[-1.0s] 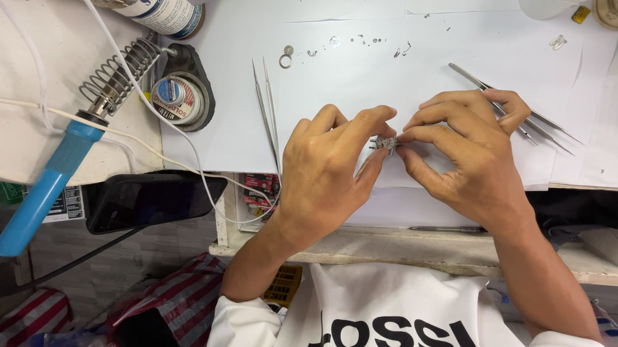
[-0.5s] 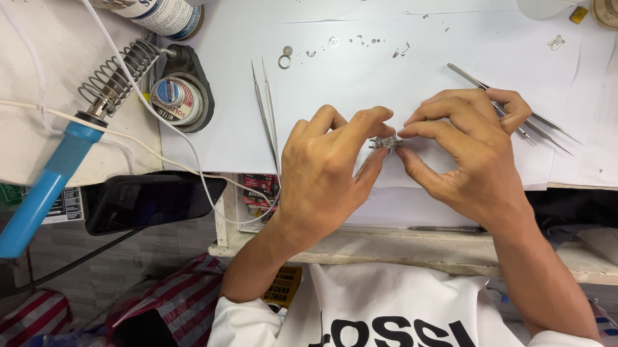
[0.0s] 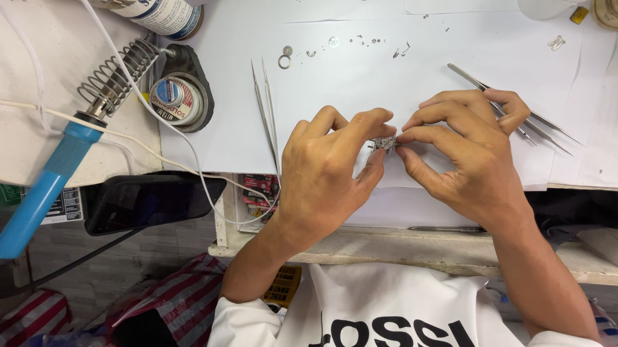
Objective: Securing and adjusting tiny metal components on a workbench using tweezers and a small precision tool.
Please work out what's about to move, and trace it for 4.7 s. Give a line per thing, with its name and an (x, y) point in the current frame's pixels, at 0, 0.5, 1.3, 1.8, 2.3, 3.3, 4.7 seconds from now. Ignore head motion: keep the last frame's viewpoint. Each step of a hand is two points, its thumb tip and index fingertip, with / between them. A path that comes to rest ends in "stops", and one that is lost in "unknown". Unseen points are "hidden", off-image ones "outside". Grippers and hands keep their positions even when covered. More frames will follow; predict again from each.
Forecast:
left hand: (371, 146)/(384, 119) (375, 140)/(386, 118) (374, 140)/(388, 123) (377, 145)/(385, 124) (376, 142)/(383, 129) (383, 151)/(380, 122) (390, 156)/(371, 149)
right hand: (402, 138)/(403, 144) (401, 137)/(403, 143) (401, 138)/(403, 142) (398, 137)/(401, 143) (397, 138)/(399, 144) (402, 135)/(403, 137) (429, 112)/(397, 131)

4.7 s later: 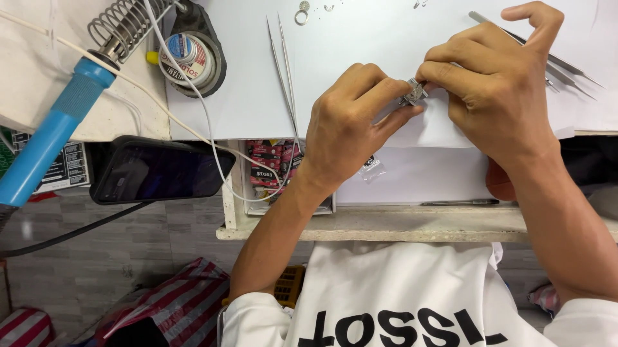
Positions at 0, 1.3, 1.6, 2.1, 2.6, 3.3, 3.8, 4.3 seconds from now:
left hand: (421, 101)/(402, 94) (418, 98)/(416, 85) (417, 94)/(414, 86) (417, 94)/(412, 86) (416, 91)/(424, 83) (417, 92)/(420, 80) (430, 95)/(430, 70) (418, 89)/(428, 78)
right hand: (456, 58)/(424, 80) (418, 90)/(419, 83) (418, 85)/(418, 84) (423, 94)/(425, 81) (430, 92)/(437, 82) (445, 65)/(446, 83) (436, 80)/(438, 83) (438, 80)/(441, 86)

